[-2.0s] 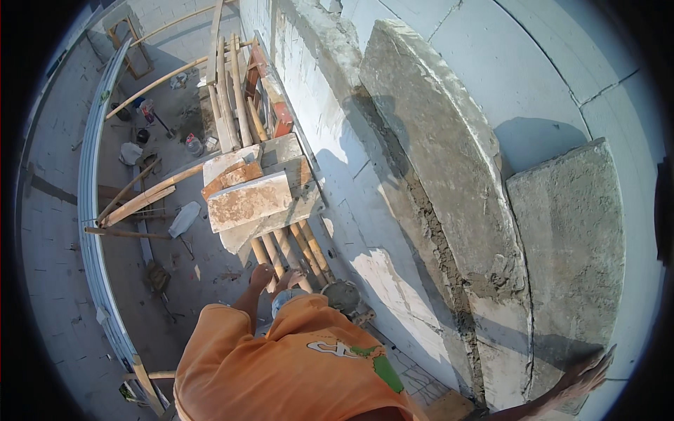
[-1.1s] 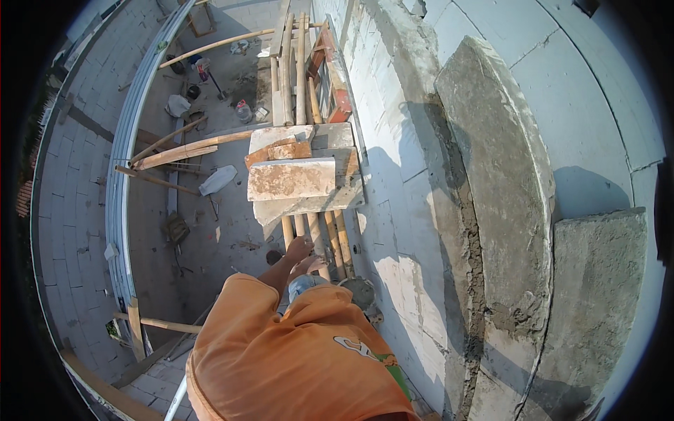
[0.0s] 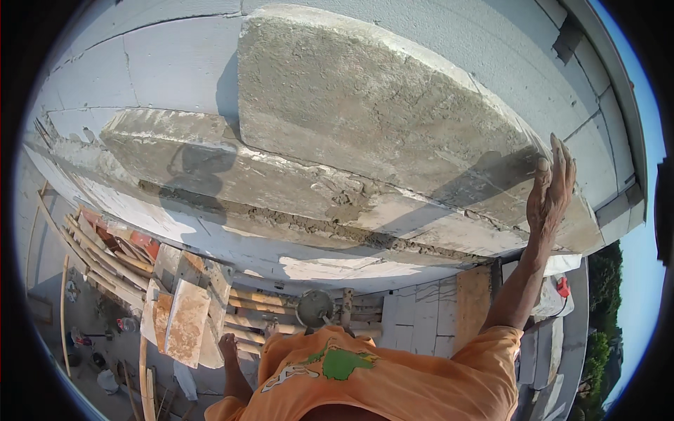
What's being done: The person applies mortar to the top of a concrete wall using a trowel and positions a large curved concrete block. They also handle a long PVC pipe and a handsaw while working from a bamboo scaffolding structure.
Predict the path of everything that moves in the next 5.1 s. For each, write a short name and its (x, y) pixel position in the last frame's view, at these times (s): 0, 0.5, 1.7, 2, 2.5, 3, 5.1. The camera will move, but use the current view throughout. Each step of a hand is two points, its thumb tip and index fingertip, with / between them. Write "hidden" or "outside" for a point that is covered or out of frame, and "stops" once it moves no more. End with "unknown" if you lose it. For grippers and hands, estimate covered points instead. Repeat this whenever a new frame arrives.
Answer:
large grey concrete block: (384, 111) (384, 111) (384, 111) (384, 111) (384, 111) (413, 135) (437, 171)
left hand: (232, 334)/(232, 333) (212, 292)/(215, 291) (189, 115)/(165, 85) (231, 77)/(204, 48) (237, 64)/(220, 51) (249, 29)/(246, 31) unknown
right hand: (542, 159)/(554, 136) (570, 204)/(580, 192) (501, 287)/(514, 285) (532, 258)/(549, 258) (559, 207)/(580, 203) (543, 167)/(554, 128) (539, 216)/(576, 92)

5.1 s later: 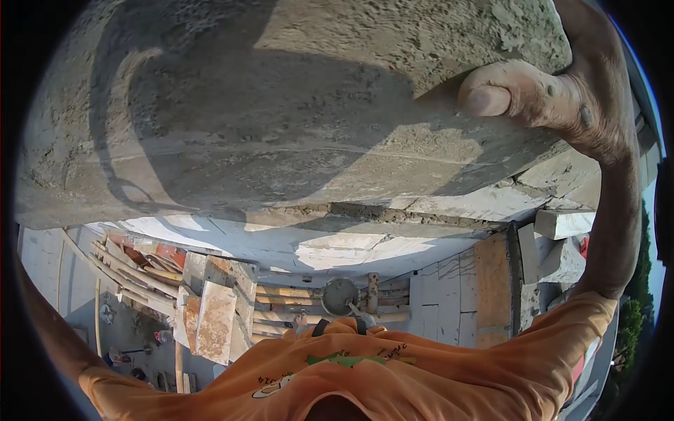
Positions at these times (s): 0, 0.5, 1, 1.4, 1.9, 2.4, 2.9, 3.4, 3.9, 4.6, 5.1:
large grey concrete block: (284, 105) (136, 291) (214, 340) (244, 326) (267, 290) (282, 278) (287, 269) (279, 273) stops
right hand: (448, 119)/outside (269, 284)/(237, 209) (282, 318)/(269, 287) (294, 320)/(285, 303) (300, 306)/(295, 296) (296, 296)/(296, 288) (298, 298)/(298, 290) (299, 285)/(306, 283) (319, 284)/(317, 273) (315, 279)/(311, 270) (312, 282)/(304, 274)

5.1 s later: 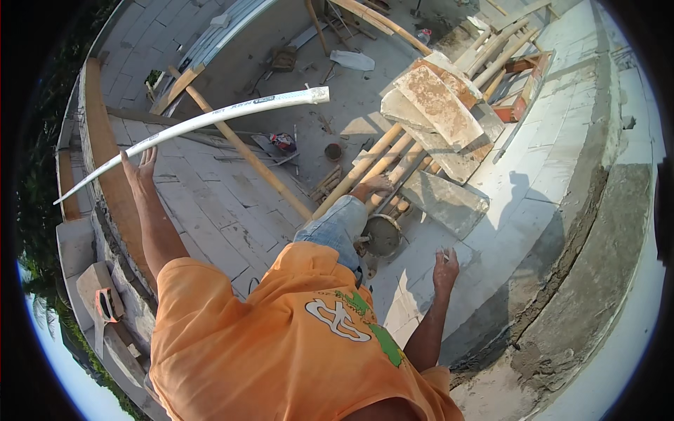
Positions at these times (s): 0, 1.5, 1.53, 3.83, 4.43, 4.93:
long white PVC pipe: (190, 125) (311, 126) (314, 125) (179, 106) outside (365, 17)
left hand: (124, 150)/(138, 150) (226, 124)/(222, 133) (229, 123)/(224, 132) unknown
right hand: (439, 252)/(448, 248) (335, 181)/(357, 148) (316, 177)/(331, 141) (250, 122)/(260, 98) unknown

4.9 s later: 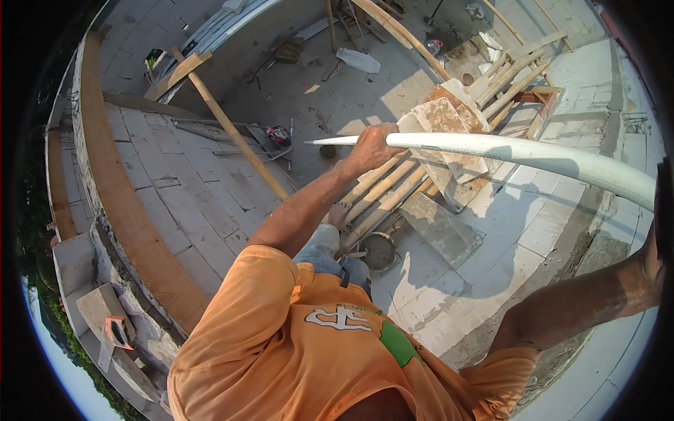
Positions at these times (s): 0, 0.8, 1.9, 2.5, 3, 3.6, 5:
long white PVC pipe: (474, 146) (459, 159) (426, 118) (405, 118) (400, 125) (414, 116) (434, 151)
orange bucket of mortar: (327, 152) (327, 152) (327, 152) (327, 152) (327, 152) (327, 152) (279, 178)
left hand: (407, 147)/(398, 142) (433, 161)/(431, 152) (404, 130)/(396, 123) (384, 119)/(377, 120) (384, 124)/(376, 125) (397, 124)/(391, 119) (436, 155)/(426, 154)
right hand: (656, 241)/(650, 184) (567, 173)/(561, 142) (433, 95)/(432, 83) (386, 112)/(388, 103) (390, 124)/(391, 118) (422, 109)/(426, 105) (604, 121)/(563, 76)

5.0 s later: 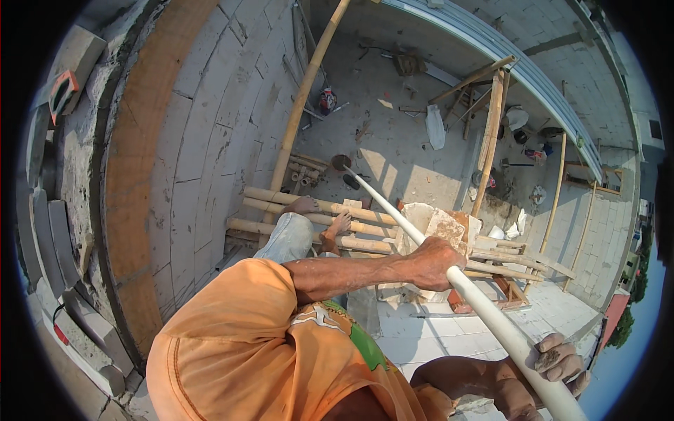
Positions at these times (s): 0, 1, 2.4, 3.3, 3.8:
long white PVC pipe: (463, 286) (481, 244) (603, 349) (437, 307) (464, 321)
orange bucket of mortar: (341, 162) (328, 183) (325, 169) (365, 253) (379, 274)
left hand: (452, 282)/(448, 275) (340, 195)/(332, 163) (387, 231)/(408, 167) outside/(497, 419) (494, 407)/(489, 399)
right hand: (565, 376)/(571, 337) (415, 202)/(410, 212) (583, 278)/(522, 318) (393, 254)/(397, 256) (420, 288)/(420, 291)

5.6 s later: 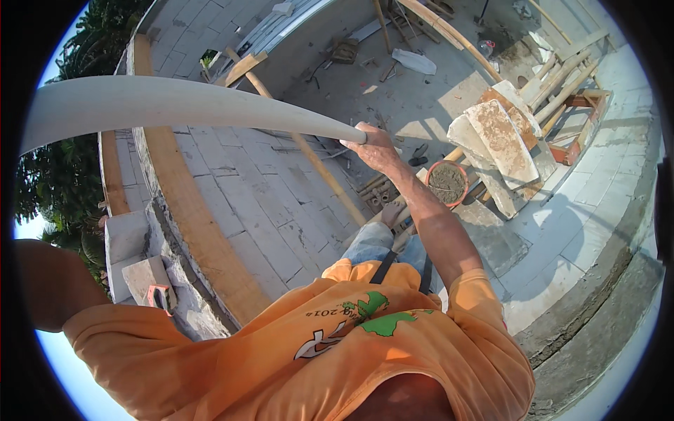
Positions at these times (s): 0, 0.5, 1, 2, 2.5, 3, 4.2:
long white PVC pipe: (211, 105) (158, 227) (145, 264) (222, 261) (251, 261) (267, 267) hidden
right hand: (344, 143)/(355, 137) (286, 223)/(285, 205) (387, 202)/(391, 194) (445, 223)/(452, 220) (453, 254)/(461, 255) (450, 274)/(455, 275) (400, 318)/(402, 321)

